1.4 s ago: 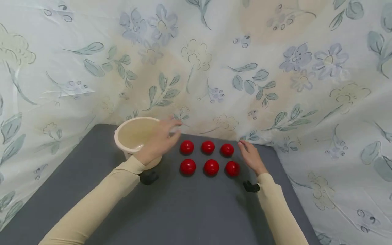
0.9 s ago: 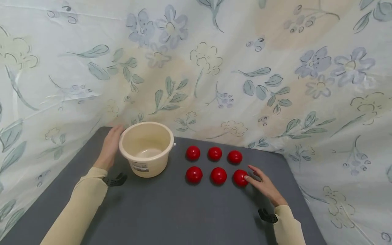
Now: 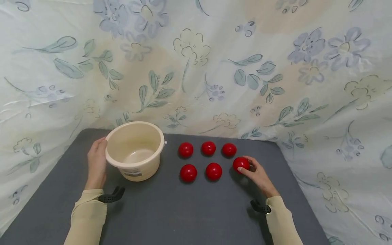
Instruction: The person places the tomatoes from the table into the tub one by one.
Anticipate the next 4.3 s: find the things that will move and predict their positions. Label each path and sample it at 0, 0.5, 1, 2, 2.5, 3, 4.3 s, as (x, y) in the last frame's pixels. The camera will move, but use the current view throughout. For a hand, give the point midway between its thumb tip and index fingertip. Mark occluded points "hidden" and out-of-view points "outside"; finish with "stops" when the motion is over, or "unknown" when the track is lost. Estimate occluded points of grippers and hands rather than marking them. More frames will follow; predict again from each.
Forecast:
red tomato: (241, 165) (244, 141) (233, 124) (193, 109) (177, 109) (161, 119) (148, 155)
right hand: (242, 162) (248, 137) (236, 120) (195, 105) (178, 105) (162, 115) (153, 128)

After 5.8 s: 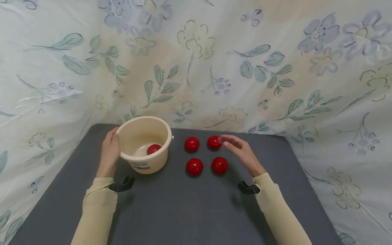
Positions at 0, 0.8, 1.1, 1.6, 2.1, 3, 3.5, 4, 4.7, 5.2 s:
red tomato: (220, 166) (221, 166) (221, 165) (221, 161) (226, 140) (217, 103) (189, 102) (163, 109) (154, 128) (152, 135)
right hand: (224, 140) (218, 161) (219, 162) (220, 157) (226, 134) (219, 96) (193, 95) (166, 103) (154, 124) (149, 132)

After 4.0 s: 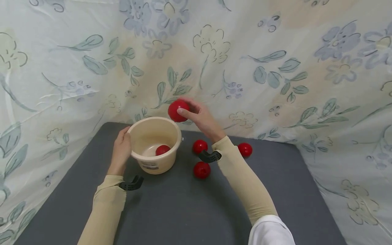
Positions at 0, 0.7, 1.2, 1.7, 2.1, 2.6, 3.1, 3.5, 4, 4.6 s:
red tomato: (178, 111) (167, 129) (164, 136) (157, 146) (151, 155) stops
right hand: (179, 105) (166, 125) (161, 132) (159, 138) (162, 132) (181, 118) (205, 122) (204, 141) (199, 159) (200, 165)

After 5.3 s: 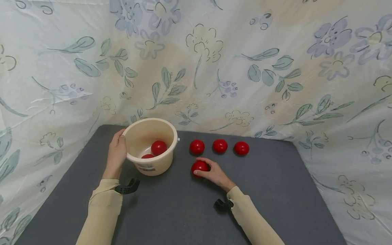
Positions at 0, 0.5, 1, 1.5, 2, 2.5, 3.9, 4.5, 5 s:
red tomato: (200, 169) (204, 157) (216, 132) (234, 103) (226, 95) (202, 97) (159, 132) (162, 136) (160, 153)
right hand: (197, 166) (203, 153) (215, 126) (234, 96) (227, 87) (203, 88) (157, 128) (157, 133) (157, 135)

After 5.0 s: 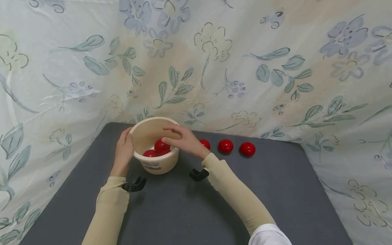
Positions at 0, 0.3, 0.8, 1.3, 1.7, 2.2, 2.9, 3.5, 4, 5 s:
red tomato: (247, 149) (247, 149) (247, 149) (247, 149) (247, 149) (247, 149) (248, 147) (247, 147) (252, 137) (236, 103)
right hand: (163, 134) (167, 131) (187, 117) (239, 101) (262, 105) (255, 125) (246, 142) (245, 143) (252, 130) (236, 96)

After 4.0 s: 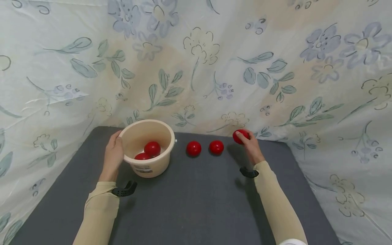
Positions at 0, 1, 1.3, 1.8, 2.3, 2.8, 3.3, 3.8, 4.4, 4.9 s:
red tomato: (241, 137) (225, 104) (207, 101) (174, 110) (160, 126) (157, 134) (152, 148) stops
right hand: (241, 131) (225, 97) (207, 95) (172, 106) (156, 123) (152, 132) (152, 133) (150, 132) (183, 106) (217, 103)

